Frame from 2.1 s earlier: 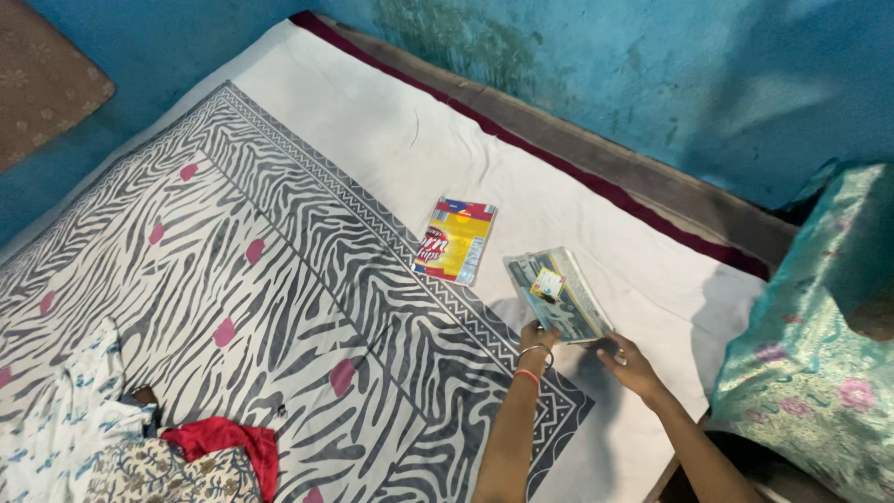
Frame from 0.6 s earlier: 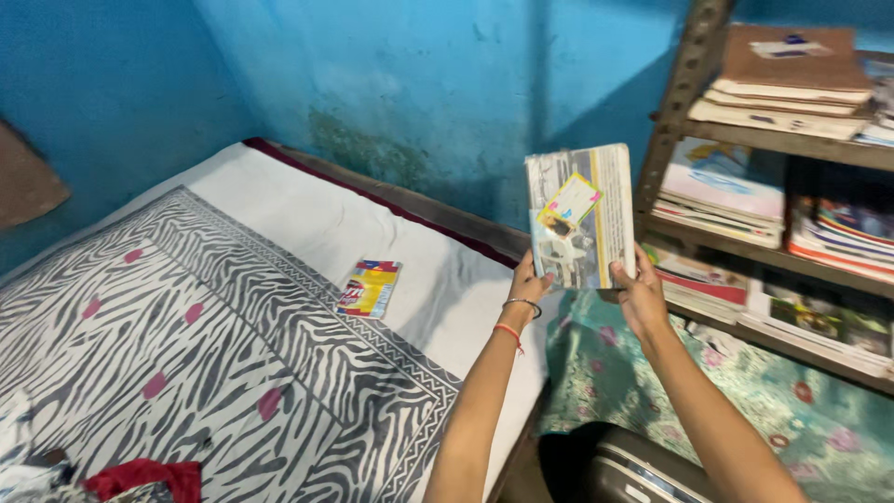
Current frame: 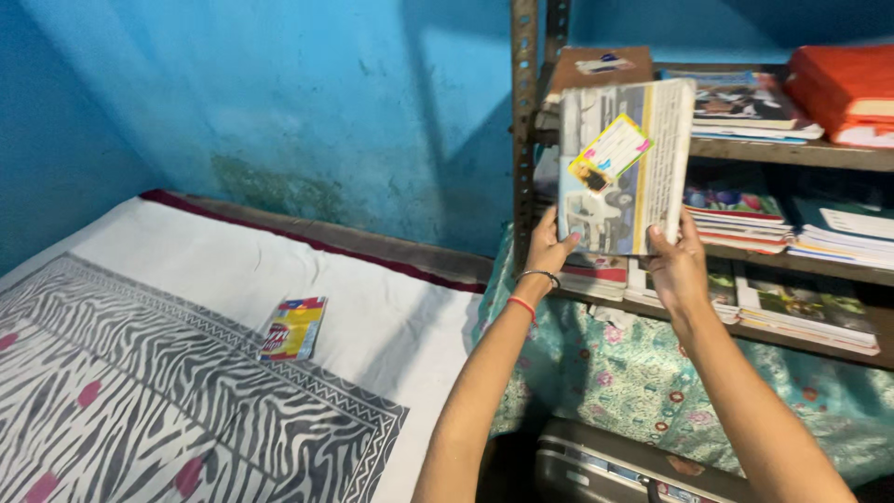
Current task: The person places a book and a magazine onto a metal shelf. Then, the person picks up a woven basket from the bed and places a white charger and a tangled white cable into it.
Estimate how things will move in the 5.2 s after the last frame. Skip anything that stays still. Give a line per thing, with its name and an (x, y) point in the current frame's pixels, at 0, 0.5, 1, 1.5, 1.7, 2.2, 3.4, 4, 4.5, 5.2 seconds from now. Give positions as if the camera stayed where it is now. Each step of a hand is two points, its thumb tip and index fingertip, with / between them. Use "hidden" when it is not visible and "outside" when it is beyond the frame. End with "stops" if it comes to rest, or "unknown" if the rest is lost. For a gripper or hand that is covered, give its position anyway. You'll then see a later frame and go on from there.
grey book with yellow label: (624, 168) (734, 69) (761, 54) (732, 92) (708, 100) stops
left hand: (580, 236)/(569, 202) (666, 147)/(657, 104) (705, 100)/(704, 73) (703, 121)/(706, 102) (696, 129)/(701, 86) (673, 191)/(662, 141) (392, 283)/(368, 255) (335, 332)/(308, 312) (330, 364)/(305, 345) (341, 410)/(319, 377)
right hand: (652, 230)/(668, 200) (788, 122)/(792, 94) (785, 104)/(852, 48) (783, 118)/(801, 97) (774, 133)/(810, 91) (714, 192)/(757, 155) (421, 289)/(436, 256) (365, 322)/(378, 290) (361, 344)/(371, 316) (341, 372)/(349, 350)

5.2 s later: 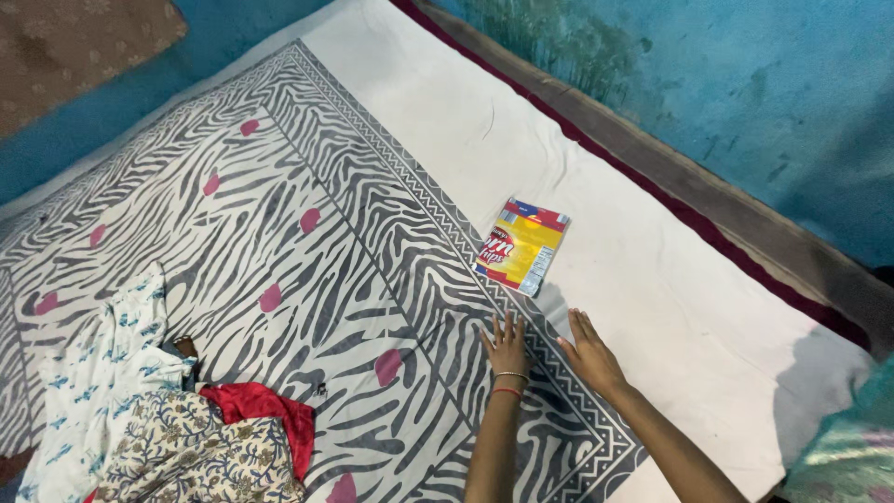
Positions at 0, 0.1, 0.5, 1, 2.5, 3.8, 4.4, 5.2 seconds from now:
yellow corn chips cover magazine: (522, 246) (522, 246) (522, 246) (533, 235) (587, 253) outside outside hidden
left hand: (534, 361)/(521, 314) (532, 361)/(524, 317) (525, 354)/(528, 323) (526, 350)/(532, 314) (545, 300)/(539, 284) (892, 433)/(885, 392) outside unknown
right hand: (559, 339)/(574, 310) (558, 338)/(572, 310) (540, 317)/(552, 296) (541, 285)/(540, 292) (627, 318)/(624, 292) outside outside unknown

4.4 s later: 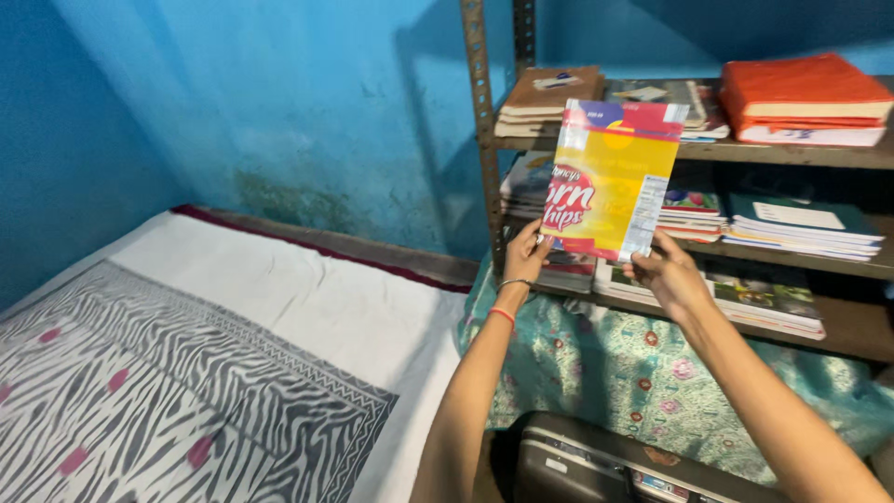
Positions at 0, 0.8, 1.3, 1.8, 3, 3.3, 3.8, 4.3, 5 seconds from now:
yellow corn chips cover magazine: (612, 179) (725, 79) (704, 96) (672, 116) (672, 116) hidden hidden hidden hidden
left hand: (551, 241)/(545, 221) (674, 104)/(660, 100) (665, 123)/(654, 108) (654, 171)/(645, 123) (460, 266)/(441, 232) (393, 288)/(369, 257) (323, 338)/(293, 312) (276, 380)/(240, 364) (168, 498)/(110, 500)
right hand: (638, 257)/(638, 228) (782, 95)/(782, 81) (754, 121)/(770, 101) (729, 174)/(755, 136) (487, 264)/(496, 235) (418, 289)/(427, 259) (347, 334)/(355, 304) (312, 360)/(315, 332) (222, 450)/(219, 421)

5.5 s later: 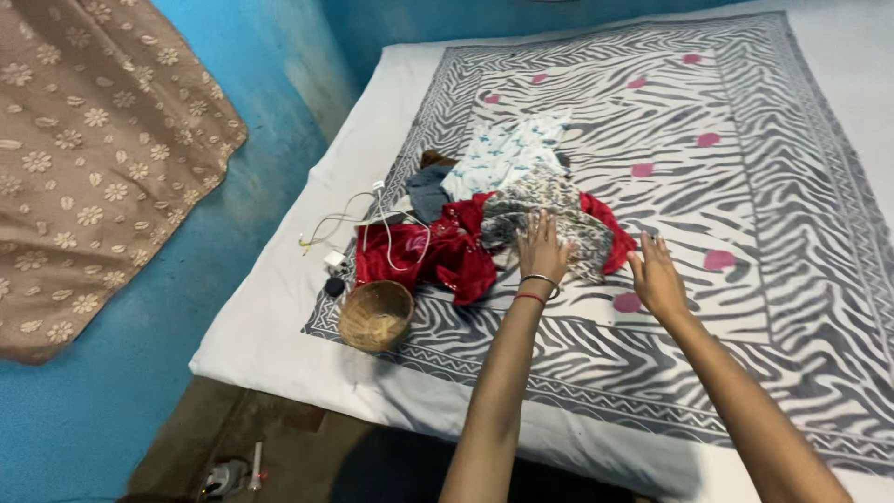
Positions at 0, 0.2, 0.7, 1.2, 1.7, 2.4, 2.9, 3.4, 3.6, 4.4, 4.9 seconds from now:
woven basket: (376, 316) (376, 316) (376, 316) (376, 316) (389, 308) (407, 256) (457, 203) (460, 217) stops
left hand: (572, 244)/(551, 214) (539, 241)/(517, 214) (498, 228)/(476, 205) (446, 234)/(426, 216) (365, 300)/(346, 295) (385, 262)/(376, 259) (416, 255)/(408, 251) (367, 276)/(365, 274) (351, 279)/(348, 277) (364, 281)/(360, 286) (365, 284)/(365, 278)
right hand: (629, 254)/(646, 233) (598, 247)/(611, 227) (547, 225)/(553, 206) (492, 235)/(495, 222) (427, 295)/(432, 274) (438, 258)/(439, 246) (463, 232)/(475, 221) (391, 261)/(394, 259) (371, 269)/(378, 260) (355, 285)/(352, 270) (351, 280)/(351, 261)

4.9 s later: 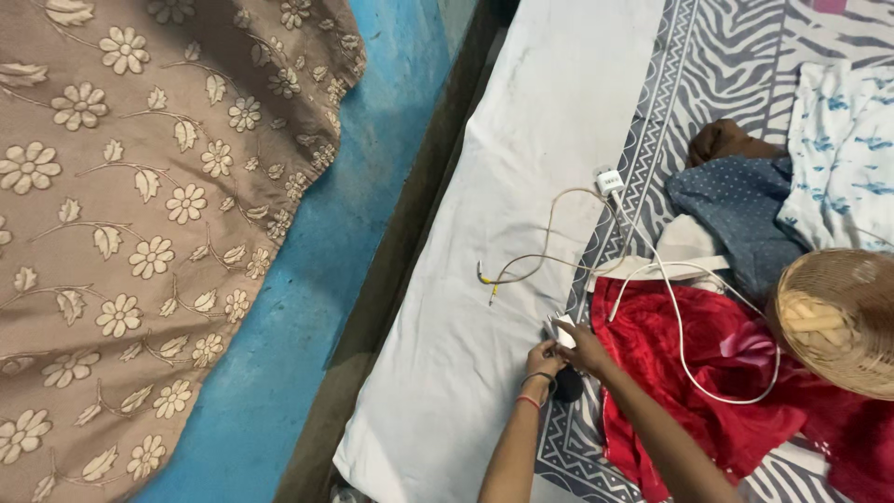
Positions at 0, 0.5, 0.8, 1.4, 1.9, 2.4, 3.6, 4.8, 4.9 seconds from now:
white charger with dark cord: (563, 333) (562, 335) (592, 331) (711, 354) (870, 357) (867, 342) (825, 339) (842, 336) (842, 336)
left hand: (568, 349)/(562, 334) (545, 343)/(546, 340) (563, 325)/(570, 320) (671, 327)/(682, 316) (756, 329)/(749, 312) (788, 343)/(766, 318) (726, 335)/(710, 314) (533, 304)/(524, 294) (530, 300)/(521, 287)
right hand: (553, 347)/(550, 313) (552, 349)/(574, 312) (590, 351)/(591, 309) (708, 384)/(714, 335) (839, 373)/(876, 345) (838, 357)/(877, 338) (786, 352)/(821, 319) (566, 300)/(565, 276) (562, 300)/(565, 274)

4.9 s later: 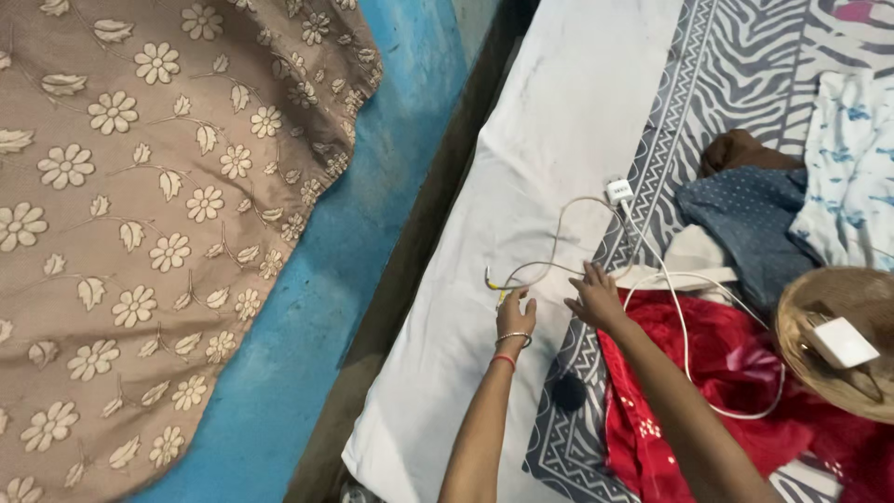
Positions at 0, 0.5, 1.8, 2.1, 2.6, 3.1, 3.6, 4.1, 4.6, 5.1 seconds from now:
off-white cable with yellow tape: (550, 264) (562, 270) outside outside outside outside outside outside outside outside
left hand: (534, 300)/(526, 288) (556, 284)/(550, 268) outside outside outside outside outside outside outside outside
right hand: (565, 301)/(570, 276) (609, 299)/(582, 270) outside outside outside outside outside outside outside outside

